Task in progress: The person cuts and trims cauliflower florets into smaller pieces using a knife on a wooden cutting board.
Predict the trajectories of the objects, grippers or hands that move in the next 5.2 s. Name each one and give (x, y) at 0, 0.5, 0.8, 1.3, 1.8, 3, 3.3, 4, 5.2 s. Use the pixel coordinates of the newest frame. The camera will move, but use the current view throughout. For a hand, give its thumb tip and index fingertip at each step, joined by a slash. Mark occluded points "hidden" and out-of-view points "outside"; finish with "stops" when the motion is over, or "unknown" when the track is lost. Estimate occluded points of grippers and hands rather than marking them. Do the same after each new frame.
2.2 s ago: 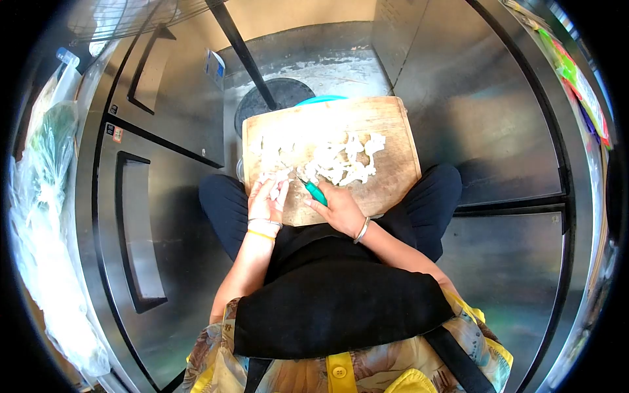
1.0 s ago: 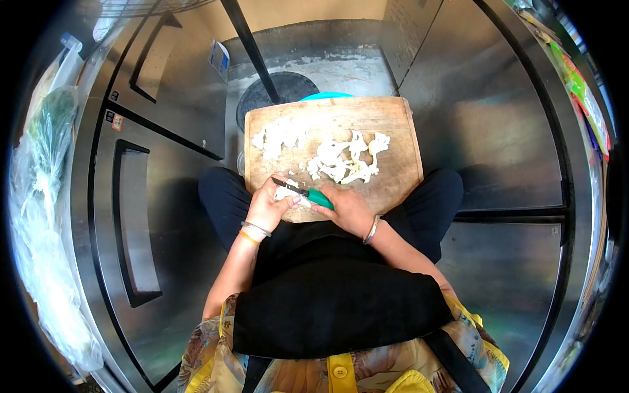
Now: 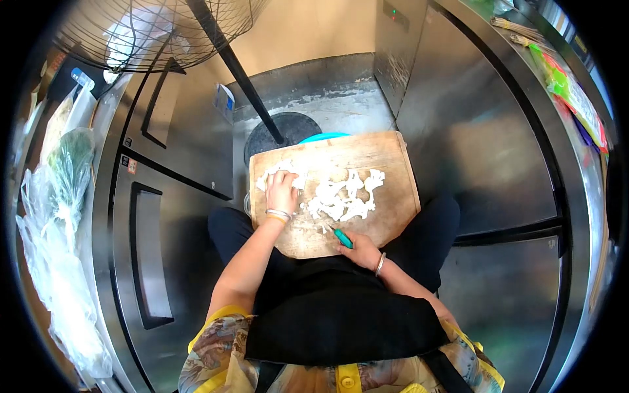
green-handled utility knife: (339, 235) (334, 237) (333, 237) (334, 236) (347, 223) (334, 217) (319, 229) (318, 229) (323, 216)
cauliflower floret: (326, 196) (326, 196) (326, 196) (326, 196) (327, 189) (295, 223) (285, 230) (296, 222) (307, 226)
left hand: (294, 189)/(295, 175) (297, 197)/(268, 171) (293, 193)/(270, 166) (285, 191)/(263, 171) (328, 197)/(321, 177) (291, 235)/(290, 212) (275, 227)/(284, 216) (294, 221)/(290, 217) (303, 232)/(298, 223)
right hand: (337, 248)/(343, 243) (335, 250)/(341, 244) (336, 250)/(341, 242) (336, 249)/(340, 241) (341, 236)/(344, 229) (328, 232)/(330, 227) (317, 240)/(324, 235) (316, 241)/(325, 238) (314, 229)/(318, 221)

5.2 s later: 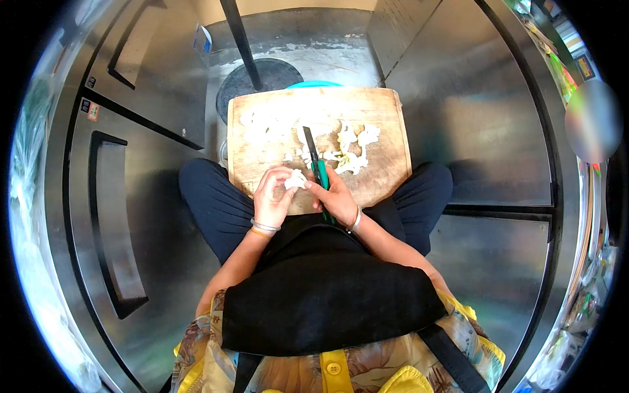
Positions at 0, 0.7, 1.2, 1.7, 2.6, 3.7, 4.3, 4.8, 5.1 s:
green-handled utility knife: (318, 169) (320, 162) (311, 179) (318, 178) (317, 177) (368, 162) (380, 168) (344, 176) (327, 186)
cauliflower floret: (295, 180) (299, 187) (280, 169) (274, 167) (253, 119) hidden hidden hidden hidden
cauliflower floret: (347, 137) (347, 137) (347, 137) (347, 137) (347, 137) (347, 137) (358, 125) (310, 155) (292, 170)
left hand: (293, 187)/(289, 176) (298, 191)/(296, 181) (274, 170)/(272, 166) (268, 168)/(266, 167) (257, 119)/(252, 120) (319, 134)/(319, 130) (354, 127)/(354, 118) (310, 151)/(312, 146) (301, 169)/(300, 163)
right hand: (308, 183)/(311, 175) (309, 179)/(316, 167) (309, 192)/(317, 189) (315, 188)/(320, 190) (316, 190)/(322, 190) (359, 168)/(354, 169) (373, 172)/(368, 172) (342, 189)/(345, 189) (328, 198)/(335, 192)

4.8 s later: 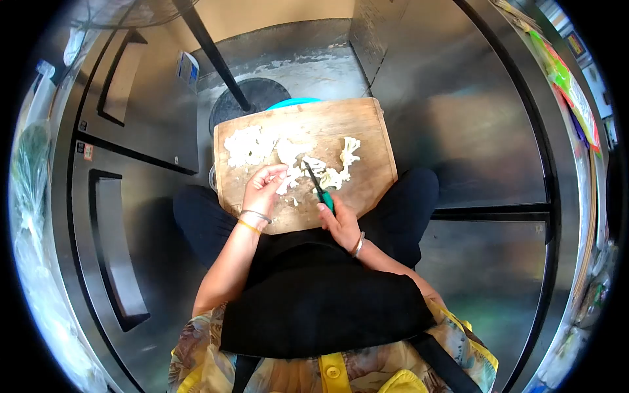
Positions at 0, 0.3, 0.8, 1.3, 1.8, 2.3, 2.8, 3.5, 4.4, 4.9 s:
green-handled utility knife: (321, 194) (305, 204) (300, 211) (302, 214) (309, 208) (339, 182) (338, 181) (332, 183) (353, 182) (363, 181)
cauliflower floret: (285, 176) (270, 192) (265, 203) (245, 197) (259, 165) hidden hidden hidden hidden hidden
small cauliflower piece: (314, 165) (314, 165) (314, 165) (314, 165) (314, 165) (316, 166) (283, 172) (249, 171) hidden hidden
left hand: (284, 173)/(286, 168) (277, 190)/(276, 185) (267, 200)/(266, 196) (238, 190)/(241, 187) (264, 176)/(262, 162) (308, 176)/(313, 160) (288, 171)/(286, 169) (253, 182)/(250, 168) (274, 170)/(270, 160) (317, 188)/(319, 180)
right hand: (319, 206)/(324, 206) (306, 217)/(313, 210) (301, 221)/(313, 215) (306, 224)/(310, 209) (310, 219)/(318, 212) (333, 194)/(333, 194) (332, 192)/(332, 195) (327, 195)/(327, 197) (347, 186)/(343, 190) (359, 180)/(353, 185)

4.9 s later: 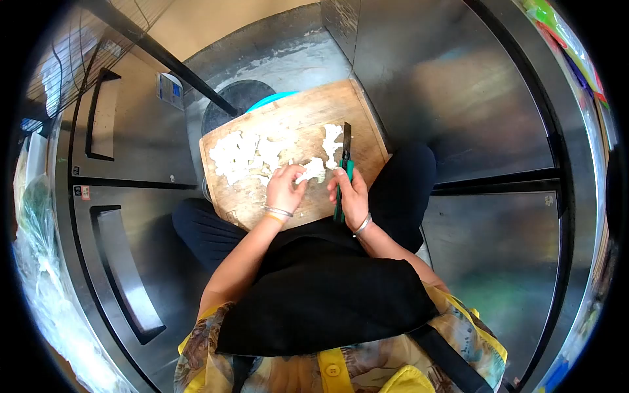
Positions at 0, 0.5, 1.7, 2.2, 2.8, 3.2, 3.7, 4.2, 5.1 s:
green-handled utility knife: (345, 169) (293, 201) (293, 203) (301, 205) (287, 200) (276, 206) (276, 208) (279, 207) (281, 204)
cauliflower floret with stem: (312, 171) (262, 193) (255, 206) (263, 206) (250, 200) (254, 202) stops
left hand: (302, 183)/(302, 174) (263, 202)/(263, 187) (270, 208)/(258, 200) (273, 213)/(263, 199) (259, 200)/(251, 192) (262, 204)/(255, 198) (265, 200)/(258, 201) stops
right hand: (339, 169)/(335, 175) (298, 208)/(306, 205) (298, 215)/(308, 207) (303, 217)/(313, 209) (294, 213)/(305, 206) (282, 218)/(290, 210) (282, 219)/(290, 209) (283, 218)/(292, 207) (285, 216)/(296, 209)

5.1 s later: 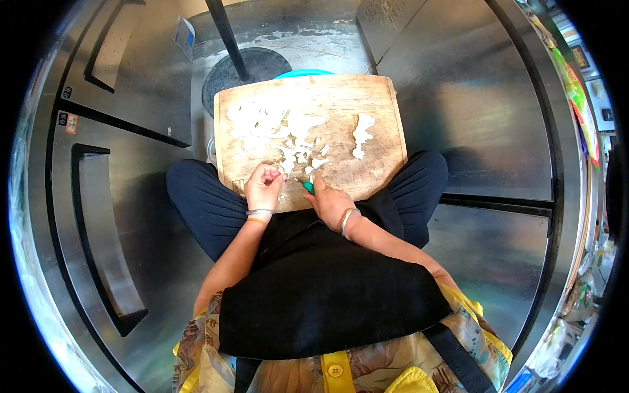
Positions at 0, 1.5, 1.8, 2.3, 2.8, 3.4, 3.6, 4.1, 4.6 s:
green-handled utility knife: (305, 183) (337, 174) (337, 173) (380, 163) (391, 165) (382, 147) (361, 143) (331, 139) (377, 120)
cauliflower floret: hidden hidden hidden hidden (358, 134) (316, 103) (285, 109) hidden hidden
left hand: (284, 175)/(277, 172) (282, 148)/(280, 125) (282, 151)/(284, 123) (345, 134)/(348, 120) (354, 138)/(358, 131) (319, 110)/(318, 100) (281, 112)/(278, 103) (291, 145)/(295, 133) (313, 127)/(319, 117)
right hand: (308, 195)/(319, 190) (333, 189)/(339, 187) (335, 187)/(340, 185) (373, 172)/(369, 170) (388, 165)/(379, 169) (366, 158)/(374, 155) (356, 158)/(368, 148) (329, 154)/(336, 146) (366, 127)/(379, 120)

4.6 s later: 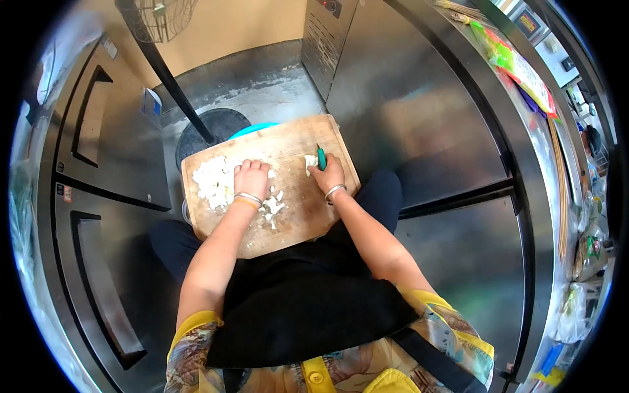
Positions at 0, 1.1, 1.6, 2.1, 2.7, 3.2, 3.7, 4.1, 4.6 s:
green-handled utility knife: (321, 157) (288, 183) (263, 198) (268, 230) (269, 229) (267, 229) (274, 222) (264, 228) (264, 232)
large cauliflower floret: (265, 171) (226, 223) (234, 223) (243, 228) (242, 230) (244, 231) (233, 224) (243, 224) (246, 221)
left hand: (262, 178)/(267, 167) (224, 224)/(215, 223) (227, 226)/(223, 220) (241, 225)/(236, 222) (251, 237)/(240, 222) (246, 237)/(241, 226) (230, 223)/(226, 210) (245, 226)/(239, 218) (240, 226)/(235, 220)
right hand: (312, 166)/(324, 157) (277, 190)/(281, 189) (260, 212)/(267, 208) (269, 239)/(276, 229) (275, 237)/(282, 232) (271, 237)/(280, 232) (279, 232)/(288, 225) (269, 237)/(277, 230) (268, 239)/(274, 230)

